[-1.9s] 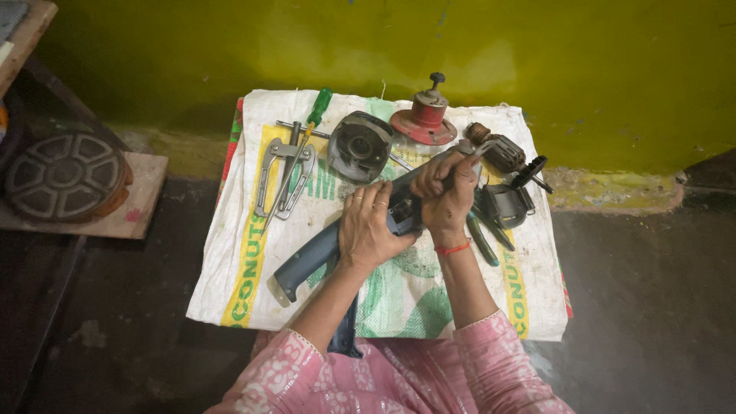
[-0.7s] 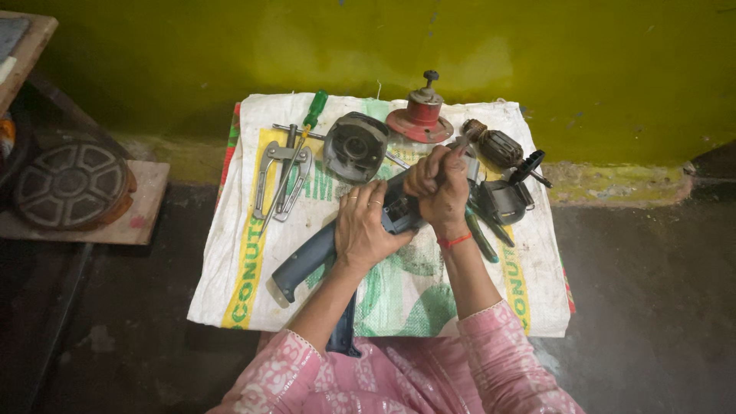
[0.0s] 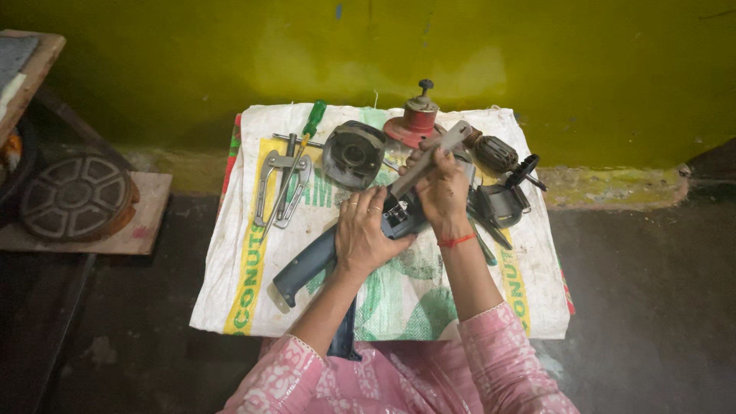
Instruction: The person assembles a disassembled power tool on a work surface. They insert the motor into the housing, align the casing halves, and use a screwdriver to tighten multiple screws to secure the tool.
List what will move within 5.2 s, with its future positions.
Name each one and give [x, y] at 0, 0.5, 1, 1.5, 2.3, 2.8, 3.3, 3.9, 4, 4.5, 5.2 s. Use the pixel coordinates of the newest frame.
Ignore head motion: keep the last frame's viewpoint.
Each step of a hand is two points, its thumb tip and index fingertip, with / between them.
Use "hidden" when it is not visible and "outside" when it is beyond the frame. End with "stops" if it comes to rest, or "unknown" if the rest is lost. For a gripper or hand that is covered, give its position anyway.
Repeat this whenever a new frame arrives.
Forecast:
blue power tool housing: [370, 228] [370, 229] [371, 228] [368, 227] [370, 232] [367, 231] [373, 227] [370, 208] stops
flat metal wrench: [429, 159] [432, 162] [415, 140] [395, 149] [361, 165] [361, 165] [361, 165] hidden hidden hidden hidden
dark blue handle cover: [344, 328] [344, 328] [344, 328] [344, 328] [344, 328] [344, 328] [344, 328] [318, 286] [321, 289] [316, 294] [316, 294]
left hand: [411, 237]/[383, 187] [410, 238]/[379, 188] [409, 241]/[383, 187] [409, 241]/[383, 192] [408, 226]/[380, 183] [383, 272]/[341, 196] [388, 261]/[364, 191] [372, 252]/[359, 170] [375, 254]/[357, 172] [377, 250]/[354, 176] [373, 249]/[356, 183]
right hand: [443, 146]/[430, 148] [455, 147]/[433, 135] [432, 118]/[417, 108] [376, 154]/[382, 153] [431, 121]/[411, 120] [432, 115]/[410, 118] [429, 118]/[416, 122] [458, 209]/[465, 197] [463, 207]/[469, 196] [473, 206]/[468, 198] [469, 205]/[466, 202]

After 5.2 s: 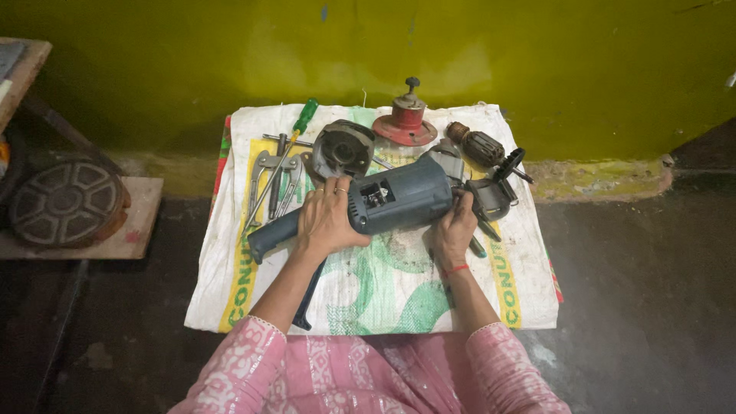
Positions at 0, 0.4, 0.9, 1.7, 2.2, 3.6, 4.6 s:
left hand: [365, 243]/[346, 179] [365, 252]/[348, 175] [353, 253]/[348, 174] [356, 248]/[348, 174] [354, 246]/[350, 175] [378, 239]/[352, 173] [376, 237]/[353, 175]

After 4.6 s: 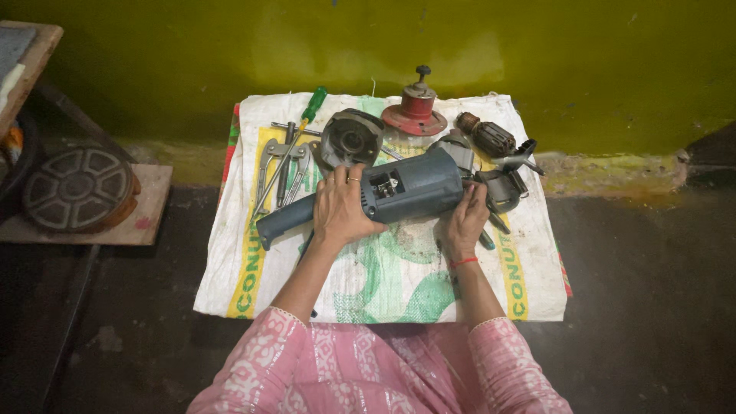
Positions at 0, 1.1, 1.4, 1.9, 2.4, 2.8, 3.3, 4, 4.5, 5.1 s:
yellow-handled screwdriver: hidden [333, 340] [330, 335] [351, 296] [375, 252] [395, 214] [366, 231] [443, 127] [443, 119] [435, 116]
left hand: [382, 228]/[359, 165] [383, 229]/[360, 165] [382, 229]/[358, 164] [380, 228]/[357, 165] [389, 231]/[358, 155] [376, 242]/[369, 225] [377, 234]/[367, 218] [407, 216]/[383, 164] stops
right hand: [474, 186]/[463, 191] [353, 358]/[352, 341] [346, 356]/[349, 328] [329, 350]/[321, 318] [349, 346]/[350, 337] [405, 196]/[410, 200] [383, 251]/[379, 218] [432, 127]/[491, 74] [438, 117]/[491, 62] [430, 117]/[475, 58]

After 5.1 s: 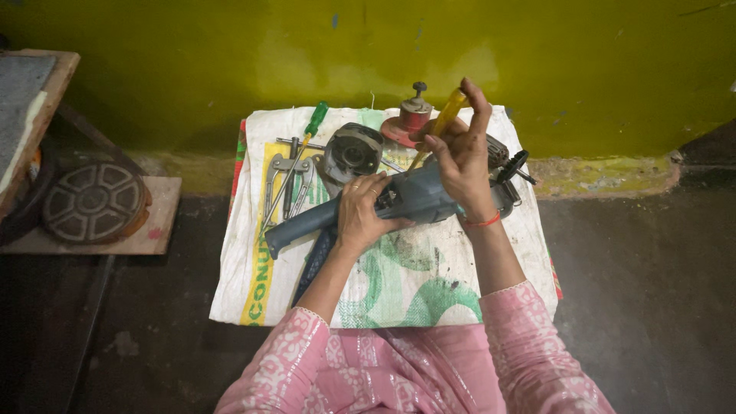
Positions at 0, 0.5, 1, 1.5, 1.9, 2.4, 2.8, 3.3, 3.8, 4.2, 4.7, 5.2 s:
yellow-handled screwdriver: [434, 135] [414, 141] [417, 151] [420, 148] hidden hidden hidden [413, 151] [426, 157] [420, 151] [420, 154] [416, 156]
left hand: [413, 227]/[386, 178] [412, 226]/[386, 178] [415, 226]/[377, 176] [417, 225]/[378, 176] [416, 225]/[379, 176] [414, 224]/[379, 174] [414, 222]/[379, 173] [416, 223]/[379, 174] [415, 224]/[381, 176] [414, 226]/[392, 178] [410, 203]/[400, 177] [412, 179]/[414, 175]
right hand: [429, 136]/[469, 83] [416, 98]/[421, 91] [461, 84]/[438, 101] [448, 81]/[444, 108] [440, 91]/[432, 115] [421, 90]/[413, 116] [404, 91]/[401, 121] [438, 93]/[436, 124] [466, 93]/[450, 117] [451, 81]/[443, 105] [461, 87]/[446, 108] [441, 88]/[427, 110]

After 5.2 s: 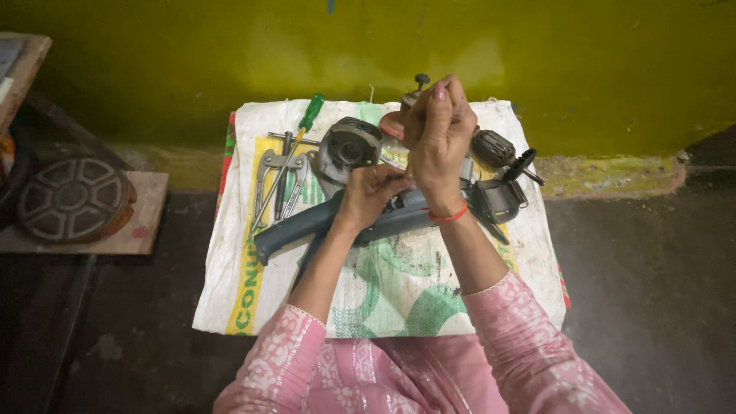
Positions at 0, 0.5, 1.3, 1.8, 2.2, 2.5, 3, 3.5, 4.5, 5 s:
right hand: [443, 89]/[427, 113] [445, 84]/[432, 112] [442, 86]/[433, 112] [439, 86]/[433, 114] [448, 84]/[433, 114] [453, 87]/[439, 112] [450, 87]/[442, 116] [442, 83]/[436, 114] [430, 70]/[426, 109] [431, 66]/[431, 106]

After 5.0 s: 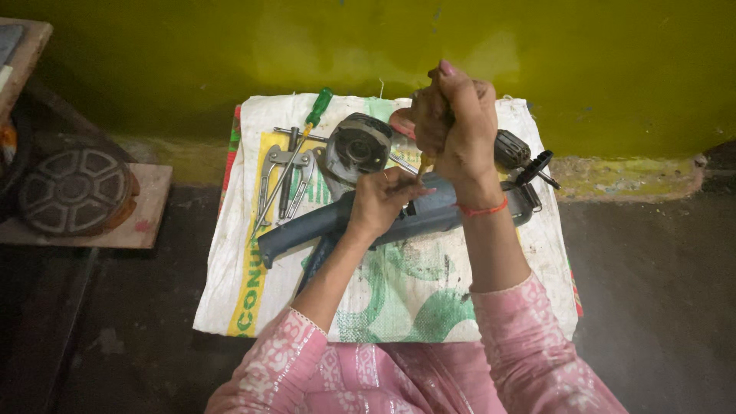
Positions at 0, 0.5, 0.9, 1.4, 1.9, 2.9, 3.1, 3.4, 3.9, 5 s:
yellow-handled screwdriver: [427, 159] [438, 152] [429, 162] [425, 160] [428, 161] [423, 135] [407, 129] [361, 158] [374, 172] [414, 182]
left hand: [423, 187]/[421, 185] [427, 191]/[421, 190] [425, 186]/[418, 183] [419, 183]/[419, 184] [423, 185]/[419, 187] [421, 185]/[420, 181] [417, 187]/[415, 181] [385, 211]/[382, 205] [388, 222]/[386, 215] [400, 231]/[395, 223]
right hand: [451, 66]/[448, 110] [480, 68]/[457, 105] [476, 73]/[455, 119] [464, 77]/[449, 118] [467, 74]/[454, 116] [446, 171]/[443, 146] [432, 223]/[445, 190] stops

